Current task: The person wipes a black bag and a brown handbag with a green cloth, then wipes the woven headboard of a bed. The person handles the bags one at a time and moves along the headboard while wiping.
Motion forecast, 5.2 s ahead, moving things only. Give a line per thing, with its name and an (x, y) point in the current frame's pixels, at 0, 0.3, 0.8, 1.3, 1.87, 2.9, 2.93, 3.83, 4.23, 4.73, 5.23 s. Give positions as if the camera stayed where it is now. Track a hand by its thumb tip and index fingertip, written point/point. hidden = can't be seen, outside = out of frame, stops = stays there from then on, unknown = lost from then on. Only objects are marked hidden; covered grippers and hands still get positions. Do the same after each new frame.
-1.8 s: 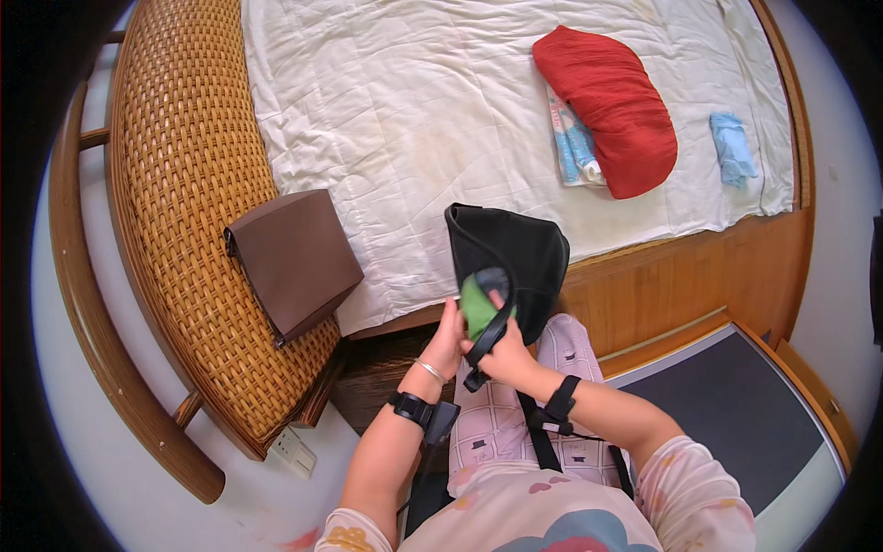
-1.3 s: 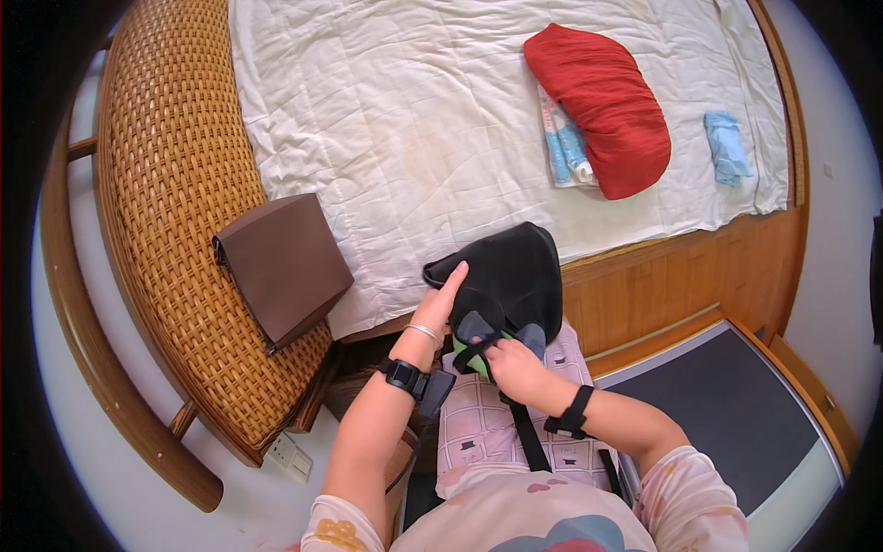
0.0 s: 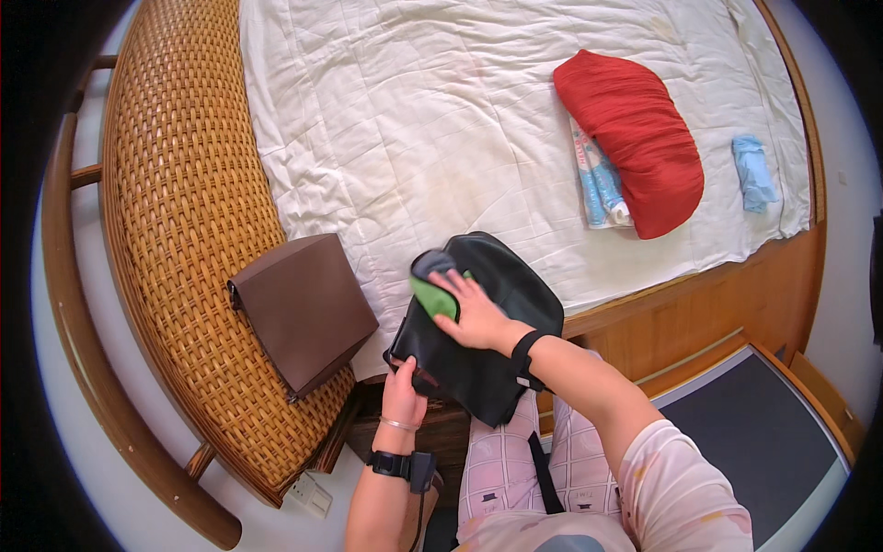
black leather bag: (476, 331) (475, 318) (476, 316) (474, 309) (478, 296) (477, 298) (471, 300) (495, 248) (544, 187) (573, 180) (579, 158)
green and gray cloth: (436, 284) (520, 250) (534, 295) (511, 265) (524, 299) (503, 324) (499, 332) (541, 272) (588, 159) (659, 234) (666, 219)
left hand: (415, 353)/(421, 340) (421, 348)/(427, 334) (414, 345)/(421, 332) (421, 336)/(430, 333) (452, 345)/(443, 342) (475, 347)/(480, 337) (475, 346)/(481, 337) (536, 333)/(530, 304) (596, 289)/(582, 242) (570, 261)/(539, 252) (583, 257)/(552, 252)
right hand: (441, 312)/(442, 268) (482, 271)/(507, 235) (513, 321)/(527, 284) (489, 290)/(490, 259) (520, 330)/(503, 302) (496, 345)/(493, 319) (491, 358)/(482, 333) (503, 350)/(527, 257) (599, 157)/(585, 136) (632, 193)/(626, 184) (638, 152)/(641, 135)

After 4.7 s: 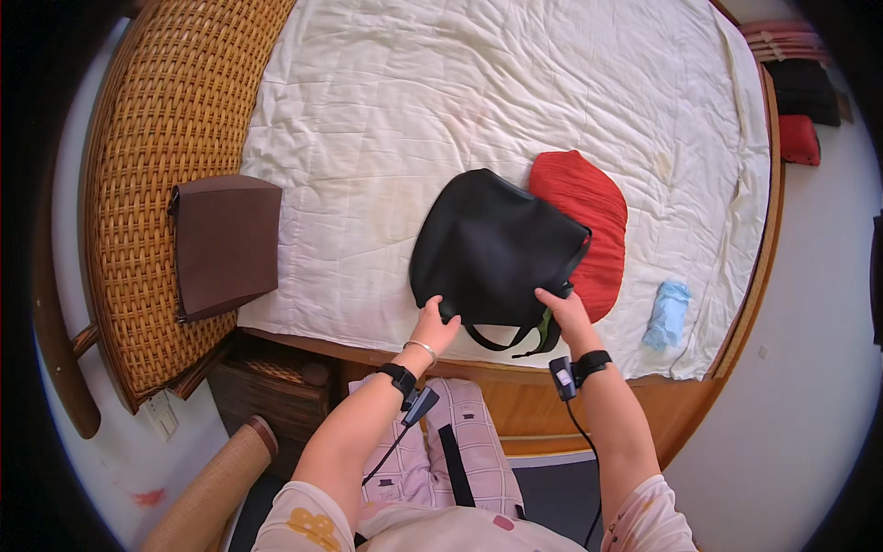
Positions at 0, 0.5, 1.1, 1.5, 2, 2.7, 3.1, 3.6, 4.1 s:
black leather bag: (497, 248) (512, 235) stops
brown handbag with chain strap: (226, 246) (226, 246) (226, 246) (226, 246) (226, 246) (225, 241) (238, 244) (304, 286) (332, 293)
green and gray cloth: (546, 328) (555, 322) (524, 236) (483, 205) (457, 262) (398, 297) (228, 265) (263, 232) (304, 238)
left hand: (458, 314)/(437, 293) (472, 315)/(448, 298) (472, 320)/(449, 307) (450, 309)/(430, 298) (419, 304)/(402, 292) (211, 285)/(177, 275) (215, 300)/(210, 297) (282, 345)/(281, 318) (310, 357)/(312, 332)
right hand: (540, 285)/(540, 274) (561, 259)/(573, 246) (501, 284)/(509, 256) (471, 239)/(473, 211) (459, 301)/(454, 279) (410, 289)/(407, 280) (241, 285)/(244, 276) (251, 255)/(254, 214) (288, 253)/(293, 222)

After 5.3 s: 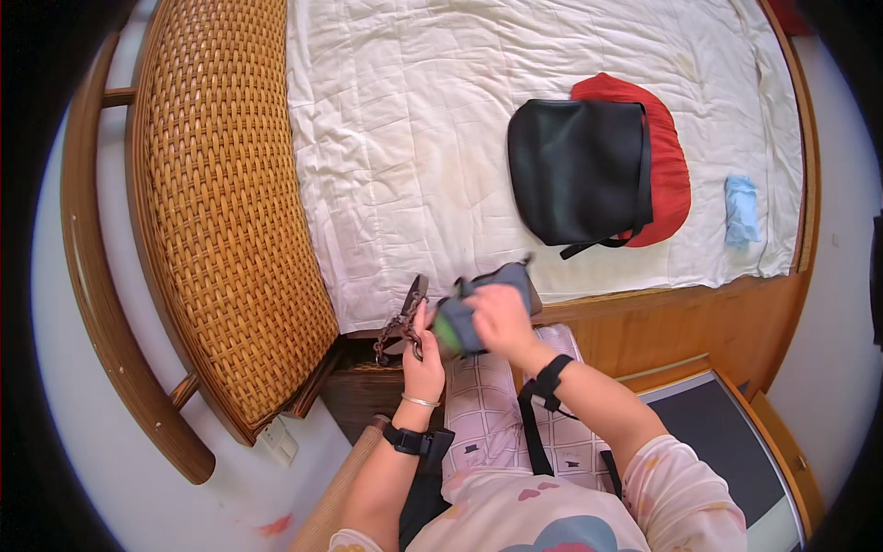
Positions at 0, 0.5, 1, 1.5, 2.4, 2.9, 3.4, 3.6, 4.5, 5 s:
brown handbag with chain strap: (462, 315) (475, 317) (463, 313) (457, 282) (423, 278) (428, 271) (433, 264) (422, 260) (437, 289) (438, 270)
green and gray cloth: (476, 310) (484, 309) (504, 282) (499, 228) (487, 268) (428, 303) (509, 268) (483, 291) (444, 279) (508, 235)
left hand: (430, 326)/(430, 309) (455, 339)/(431, 310) (436, 313)/(442, 317) (406, 291)/(425, 283) (358, 303)/(389, 288) (387, 297)/(429, 301) (477, 321)/(478, 313) (457, 315)/(460, 311) (351, 309)/(375, 305) (418, 338)/(388, 293)
right hand: (474, 319)/(469, 301) (470, 323)/(462, 309) (490, 294)/(494, 261) (470, 245)/(492, 204) (478, 282)/(479, 246) (419, 348)/(402, 313) (487, 280)/(482, 261) (466, 318)/(461, 291) (425, 315)/(411, 281) (482, 245)/(502, 213)

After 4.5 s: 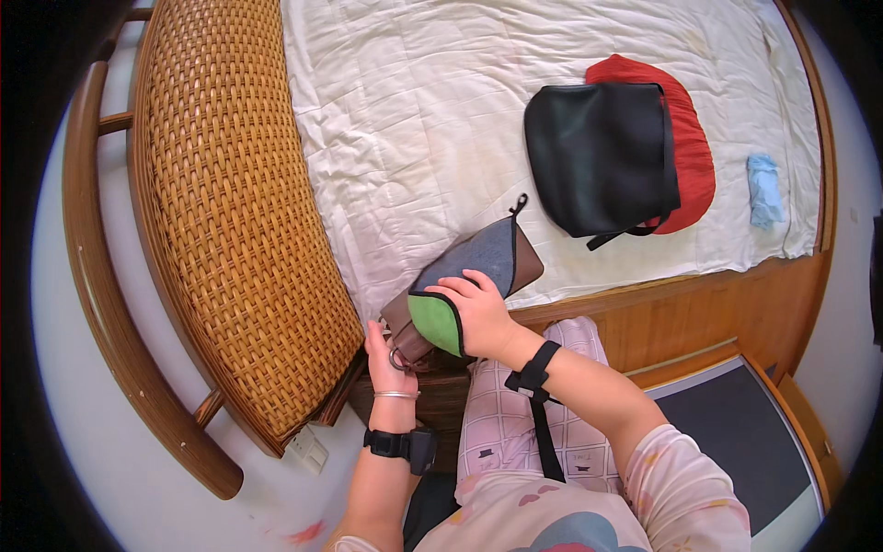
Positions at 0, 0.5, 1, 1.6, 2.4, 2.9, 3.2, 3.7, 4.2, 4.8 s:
brown handbag with chain strap: (455, 293) (453, 273) (416, 280) (418, 269) (407, 256) (413, 255) (410, 259) (412, 257) (415, 267) (430, 260)
green and gray cloth: (462, 283) (525, 231) (467, 239) (463, 205) (437, 296) (376, 230) (456, 198) (420, 253) (424, 189) (520, 261)
left hand: (367, 320)/(392, 313) (439, 346)/(405, 301) (370, 309)/(370, 304) (383, 297)/(387, 296) (392, 287)/(390, 283) (389, 285)/(408, 276) (407, 295)/(406, 279) (412, 302)/(399, 285) (407, 304)/(398, 299) (413, 300)/(402, 293)
right hand: (444, 321)/(428, 288) (499, 243)/(517, 207) (443, 261)/(445, 223) (437, 243)/(454, 196) (436, 342)/(419, 313) (391, 277)/(374, 258) (448, 246)/(453, 218) (444, 299)/(411, 271) (414, 197)/(413, 173) (511, 263)/(509, 252)

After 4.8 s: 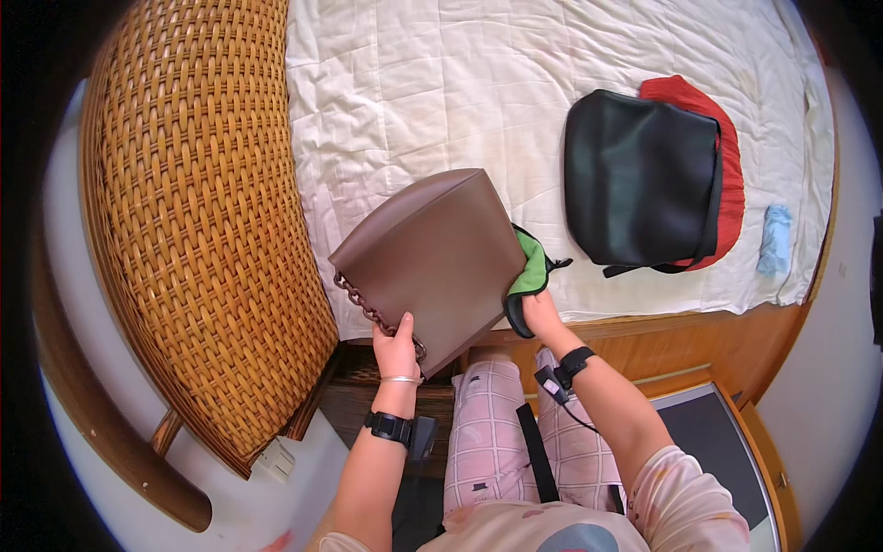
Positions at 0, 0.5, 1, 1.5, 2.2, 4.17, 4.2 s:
brown handbag with chain strap: (430, 265) (490, 229) (620, 193) (592, 192) (568, 184) (446, 219) (446, 219)
green and gray cloth: (530, 276) (538, 284) (649, 246) (607, 241) (650, 255) (158, 482) (155, 481)
left hand: (406, 310)/(392, 299) (497, 283)/(473, 258) (634, 230)/(609, 198) (574, 298)/(534, 260) (535, 255)/(489, 235) (205, 513)/(183, 510) (199, 507)/(179, 506)
right hand: (520, 277)/(517, 264) (531, 288)/(512, 282) (658, 238)/(638, 213) (600, 233)/(596, 228) (650, 252)/(641, 239) (208, 506)/(186, 505) (203, 504)/(181, 502)

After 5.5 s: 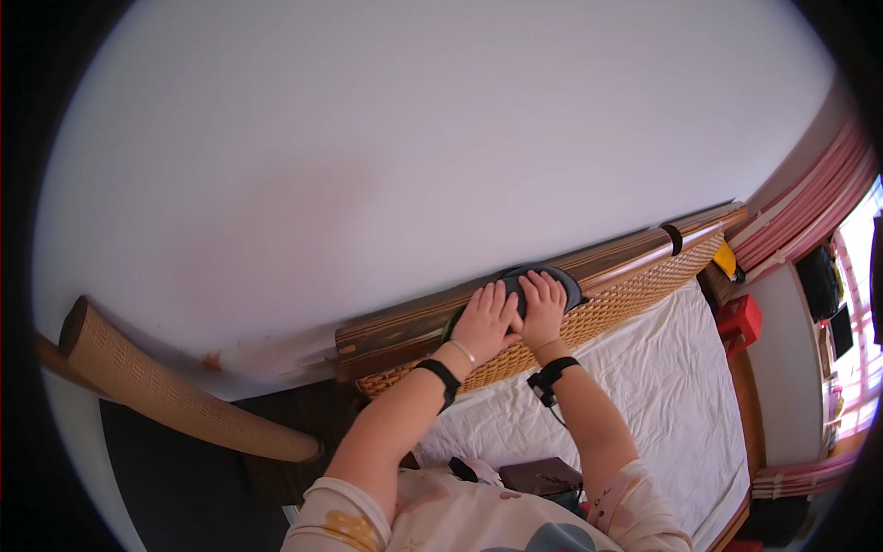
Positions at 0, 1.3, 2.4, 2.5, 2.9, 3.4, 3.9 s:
green and gray cloth: (521, 293) (545, 286) (624, 255) (627, 259) (642, 236) (629, 262) (642, 253)
left hand: (515, 332)/(511, 291) (528, 318)/(525, 268) (599, 288)/(613, 247) (599, 281)/(614, 246) (605, 274)/(618, 245) (601, 274)/(612, 245) (610, 273)/(618, 246)
right hand: (505, 301)/(521, 274) (540, 277)/(541, 261) (610, 261)/(629, 249) (608, 259)/(632, 251) (648, 229)/(649, 224) (633, 261)/(623, 257) (646, 249)/(648, 253)

